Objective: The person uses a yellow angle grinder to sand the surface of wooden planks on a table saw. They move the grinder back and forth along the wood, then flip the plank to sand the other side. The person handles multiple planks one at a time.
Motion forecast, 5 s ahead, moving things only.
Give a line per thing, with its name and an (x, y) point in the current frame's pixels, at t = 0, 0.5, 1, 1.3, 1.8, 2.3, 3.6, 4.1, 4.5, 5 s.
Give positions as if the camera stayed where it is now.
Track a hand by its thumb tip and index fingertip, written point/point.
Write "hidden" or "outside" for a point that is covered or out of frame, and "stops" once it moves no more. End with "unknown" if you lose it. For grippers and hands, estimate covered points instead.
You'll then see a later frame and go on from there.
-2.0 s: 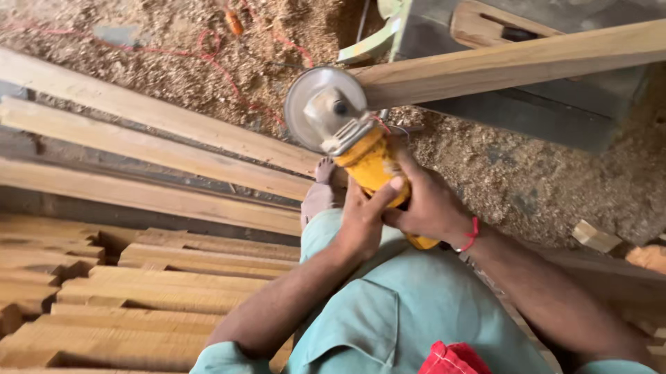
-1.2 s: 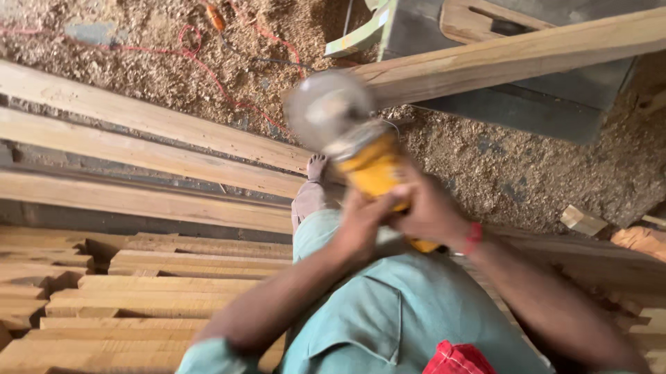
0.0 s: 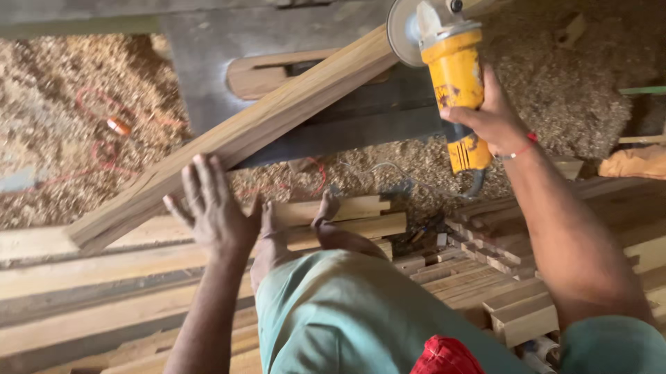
yellow angle grinder: (455, 71) outside (484, 63) (407, 109) (176, 248) (156, 250) (557, 150) (524, 235) (549, 237) (552, 239)
wooden plank with notched ends: (302, 99) (302, 99) (302, 99) (302, 99) (302, 99) (302, 99) (380, 40) (388, 82) (351, 76) (259, 104)
left hand: (261, 201)/(209, 162) (252, 201)/(196, 162) (207, 220)/(138, 194) (193, 240)/(125, 227) (186, 311)/(136, 309) (171, 305)/(121, 306) (201, 179)/(158, 123) (248, 244)/(240, 196) (278, 274)/(246, 240) (334, 285)/(285, 242)
right hand: (440, 112)/(455, 61) (544, 24)/outside (471, 98)/(487, 58) (396, 143)/(408, 95) (192, 288)/(177, 220) (182, 291)/(169, 220) (539, 168)/(554, 147) (504, 252)/(517, 235) (524, 261)/(528, 243) (545, 257)/(529, 242)

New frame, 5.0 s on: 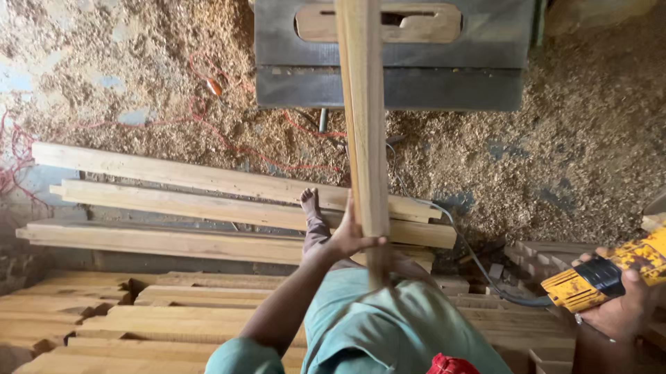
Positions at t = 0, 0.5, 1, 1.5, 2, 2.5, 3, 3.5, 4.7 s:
yellow angle grinder: (640, 260) (605, 360) outside outside (562, 266) (355, 193) (247, 170) (287, 173) (376, 166)
wooden plank with notched ends: (360, 57) (337, 74) (381, 54) (384, 60) (406, 92) (395, 93) stops
left hand: (381, 240)/(346, 191) (479, 195)/(410, 180) (412, 102)/(411, 99) (347, 55)/outside (361, 106)/(336, 46) (361, 208)/(368, 194) (257, 171)/(260, 158) (298, 172)/(299, 160) (394, 168)/(385, 153)
right hand: (625, 276)/(608, 260) (636, 333)/(606, 314) (613, 368)/(588, 345) outside (527, 288)/(557, 269) (361, 235)/(367, 170) (263, 213)/(256, 144) (302, 217)/(299, 154) (383, 213)/(393, 141)

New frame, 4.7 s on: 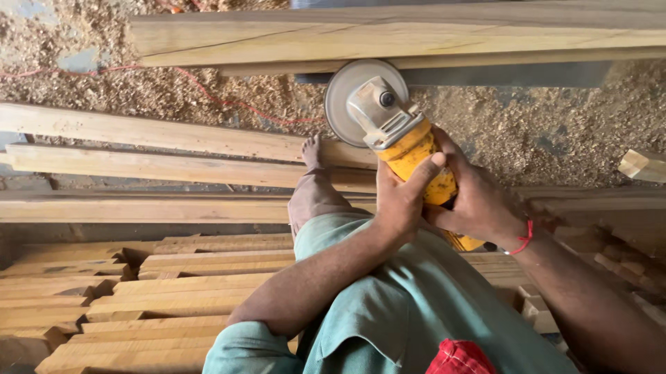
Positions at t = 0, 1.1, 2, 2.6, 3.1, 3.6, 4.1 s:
yellow angle grinder: (411, 154) outside (639, 160) outside (428, 147) (177, 141) (241, 166)
left hand: (437, 158)/(422, 136) outside outside/(649, 147) outside (456, 148)/(439, 127) (182, 147)/(190, 131) (267, 176)/(265, 154)
right hand: (419, 210)/(433, 121) outside (624, 211)/(652, 153) (657, 210)/outside (447, 196)/(450, 116) (223, 192)/(196, 121) (241, 198)/(234, 143)

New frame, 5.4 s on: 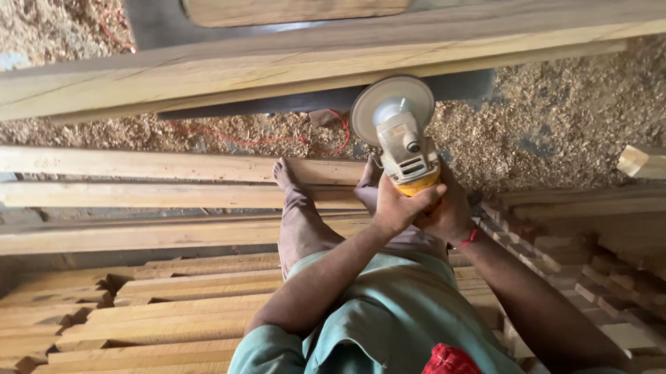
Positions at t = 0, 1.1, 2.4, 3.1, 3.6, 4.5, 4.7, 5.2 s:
yellow angle grinder: (413, 175) (572, 169) (545, 250) (577, 272) (600, 217) (241, 156) (165, 147) (207, 131)
wooden plank with notched ends: (312, 62) (312, 62) (340, 33) (346, 50) (321, 74) (329, 91) stops
left hand: (441, 191)/(425, 164) (579, 201)/(539, 162) (347, 80)/outside (386, 77)/(374, 27) (351, 103)/(351, 85) (235, 149)/(252, 134) (145, 142)/(170, 127) (205, 127)/(222, 114)
right hand: (400, 207)/(416, 158) (551, 192)/(564, 170) (516, 267)/(517, 239) (544, 282)/(539, 259) (565, 237)/(568, 216) (251, 189)/(244, 151) (177, 178)/(164, 133) (219, 169)/(209, 122)

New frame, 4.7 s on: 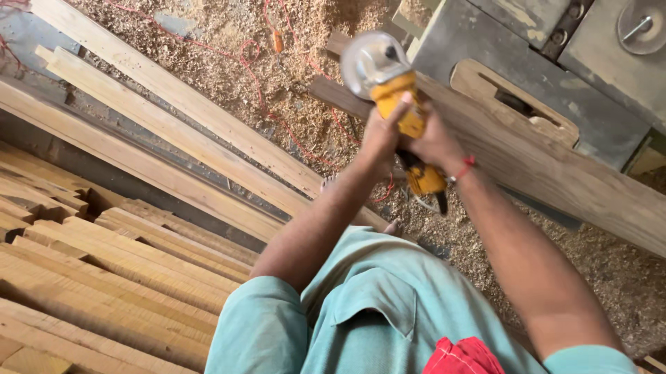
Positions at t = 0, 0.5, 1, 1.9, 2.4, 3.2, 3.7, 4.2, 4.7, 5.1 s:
yellow angle grinder: (399, 107) (449, 118) (637, 204) (661, 263) (499, 167) (401, 145) (397, 124) (507, 179) outside outside
left hand: (406, 96)/(409, 95) (465, 115)/(466, 112) (659, 211)/(647, 208) outside (517, 169)/(512, 161) (415, 145)/(416, 137) (404, 124)/(401, 121) (524, 187)/(508, 177) outside/(629, 263) (531, 150)/(536, 87)
right hand: (387, 135)/(399, 96) (435, 150)/(450, 111) (610, 223)/(646, 197) (643, 278)/outside (483, 196)/(512, 157) (390, 174)/(394, 144) (394, 161)/(395, 134) (496, 213)/(524, 175) (660, 285)/outside (665, 282)/outside

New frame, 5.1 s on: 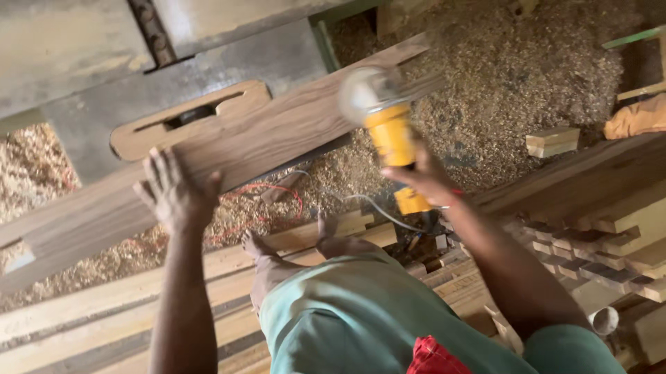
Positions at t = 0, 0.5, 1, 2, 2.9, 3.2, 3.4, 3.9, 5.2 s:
yellow angle grinder: (390, 135) (446, 100) (384, 117) (430, 124) (142, 272) (189, 236) (272, 176) (494, 82) (431, 143)
wooden plank with notched ends: (219, 166) (219, 166) (219, 166) (219, 166) (219, 166) (219, 166) (219, 166) (219, 166) (261, 132)
left hand: (224, 172)/(164, 143) (219, 167)/(154, 144) (202, 164)/(123, 150) (120, 182)/(52, 186) (192, 348)/(178, 359) (139, 339)/(120, 350) (105, 293)/(66, 296) (284, 188)/(267, 126) (300, 170)/(274, 139)
right hand: (382, 171)/(389, 128) (427, 125)/(448, 98) (376, 152)/(395, 104) (415, 155)/(437, 120) (162, 301)/(154, 258) (201, 268)/(194, 227) (277, 212)/(283, 162) (476, 106)/(494, 87) (423, 182)/(429, 131)

